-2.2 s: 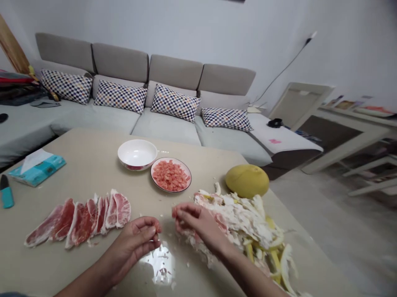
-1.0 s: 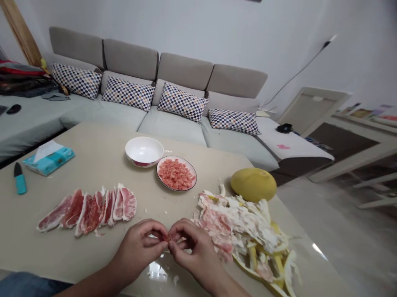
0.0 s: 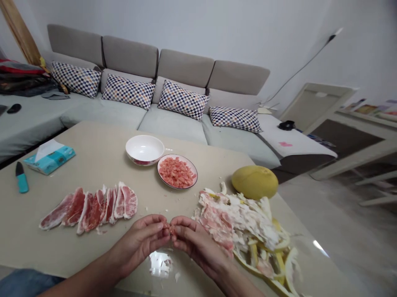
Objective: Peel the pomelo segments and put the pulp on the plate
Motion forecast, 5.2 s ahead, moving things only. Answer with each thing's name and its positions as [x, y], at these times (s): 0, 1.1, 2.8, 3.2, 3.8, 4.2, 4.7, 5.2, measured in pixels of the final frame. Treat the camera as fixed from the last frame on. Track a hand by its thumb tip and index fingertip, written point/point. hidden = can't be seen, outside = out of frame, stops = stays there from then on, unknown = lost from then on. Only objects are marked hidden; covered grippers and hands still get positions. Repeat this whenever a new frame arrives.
pomelo segment with white membrane: [130, 202] [130, 202] [160, 253] [159, 257] [158, 265] [161, 245] [172, 242] [165, 243]
left hand: [164, 225]/[164, 222] [178, 168]/[179, 164] [155, 224]/[165, 228] unknown
right hand: [174, 230]/[171, 227] [185, 173]/[184, 168] [175, 244]/[168, 241] [147, 228]/[142, 223] [172, 177]/[169, 177] [182, 233]/[176, 233] [193, 241]/[189, 248] [221, 213]/[218, 217]

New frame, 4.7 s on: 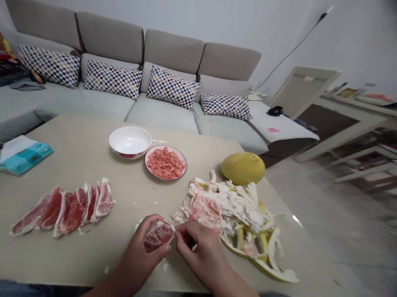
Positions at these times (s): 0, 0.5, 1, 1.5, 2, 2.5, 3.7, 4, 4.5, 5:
pomelo segment with white membrane: [159, 235] [150, 238] [157, 249] [156, 246] [147, 234] [148, 235] [149, 235] [139, 225] [147, 234] [151, 238]
left hand: [169, 245]/[161, 219] [159, 256]/[162, 233] [157, 241]/[170, 238] [151, 229]/[168, 236] [145, 226]/[155, 222] [147, 225]/[158, 214] [150, 230]/[162, 222] [140, 219]/[144, 208] [144, 225]/[150, 220] [150, 233]/[157, 228]
right hand: [178, 233]/[174, 240] [206, 202]/[204, 207] [182, 224]/[175, 212] [181, 221]/[179, 231] [199, 207]/[203, 215] [160, 247]/[157, 244] [164, 250]/[152, 248] [154, 278]/[145, 285] [189, 214]/[190, 217] [161, 252]/[159, 241]

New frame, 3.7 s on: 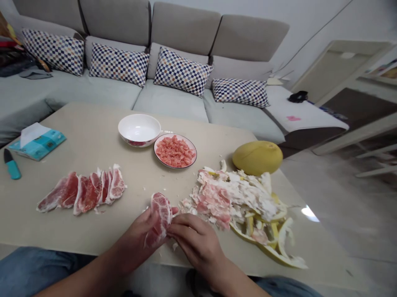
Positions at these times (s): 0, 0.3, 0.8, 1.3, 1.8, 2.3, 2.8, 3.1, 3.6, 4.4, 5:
pomelo segment with white membrane: [159, 218] [149, 208] [156, 217] [160, 220] [162, 225] [166, 236] [161, 224] [159, 220] [159, 221] [157, 227] [160, 228]
left hand: [162, 212]/[174, 206] [152, 203]/[155, 192] [156, 208]/[161, 204] [162, 216]/[169, 211] [165, 224]/[169, 222] [165, 225]/[174, 218] [161, 221]/[164, 206] [161, 221]/[159, 206] [164, 224]/[160, 209] [161, 221]/[162, 213] [156, 216]/[157, 204]
right hand: [177, 231]/[165, 228] [166, 254]/[158, 260] [200, 200]/[200, 203] [173, 232]/[172, 223] [179, 233]/[174, 238] [197, 222]/[199, 233] [197, 208]/[191, 209] [170, 237]/[168, 236] [174, 235]/[172, 245] [173, 236]/[171, 244] [191, 211]/[199, 229]

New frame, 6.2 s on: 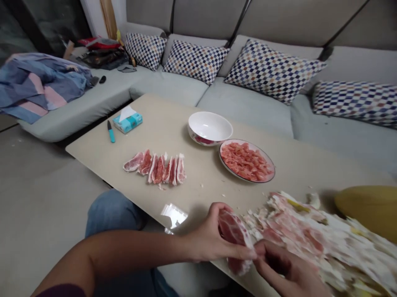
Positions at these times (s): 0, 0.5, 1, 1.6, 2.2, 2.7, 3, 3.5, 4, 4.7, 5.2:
pomelo segment with white membrane: [236, 239] [249, 285] outside [253, 220] [262, 253] [259, 252] [253, 252] [244, 246] [255, 249] [211, 233] [204, 229]
left hand: [262, 263]/[234, 214] outside/[238, 239] [248, 273]/[255, 264] [266, 220]/[263, 211] [280, 247]/[263, 240] [279, 258]/[266, 254] [251, 223]/[258, 232] [242, 217]/[253, 226] [261, 230]/[256, 223] [214, 213]/[221, 207] [209, 213]/[215, 207]

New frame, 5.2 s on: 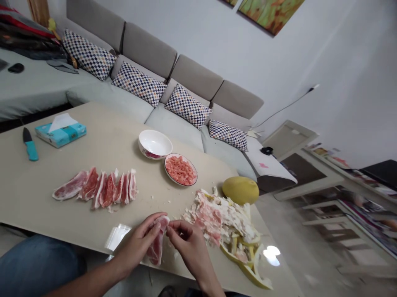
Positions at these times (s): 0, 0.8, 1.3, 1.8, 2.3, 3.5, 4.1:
pomelo segment with white membrane: [158, 239] [154, 247] [152, 245] [155, 253] [157, 244] [160, 255] [153, 250]
left hand: [161, 223]/[165, 215] [161, 224]/[168, 222] [158, 224]/[164, 222] [166, 238]/[167, 228] [165, 226]/[170, 231] [173, 241]/[175, 251] [160, 229]/[167, 229]
right hand: [166, 225]/[164, 231] [168, 231]/[173, 238] [168, 229]/[172, 236] [174, 232]/[174, 240] [172, 228]/[170, 230] [184, 236]/[183, 245] [243, 230]/[235, 223]

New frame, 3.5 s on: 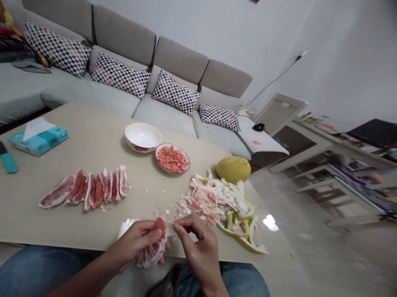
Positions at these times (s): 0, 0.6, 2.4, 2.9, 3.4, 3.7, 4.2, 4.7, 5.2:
pomelo segment with white membrane: [153, 244] [147, 241] [164, 237] [174, 229] [175, 228] [178, 228] [174, 226] [167, 223] [168, 223]
left hand: [163, 229]/[168, 238] [152, 220]/[161, 219] [176, 217]/[179, 233] [177, 246]/[184, 227] [177, 246]/[182, 221] [184, 241]/[186, 222] [177, 221]/[179, 220] [170, 210]/[172, 211] [171, 218]/[171, 212]
right hand: [174, 223]/[173, 231] [233, 207]/[226, 202] [179, 239]/[177, 241] [186, 216]/[186, 226] [193, 210]/[190, 223] [191, 215]/[189, 207] [193, 220]/[190, 212] [184, 225]/[181, 215] [188, 226]/[181, 224]

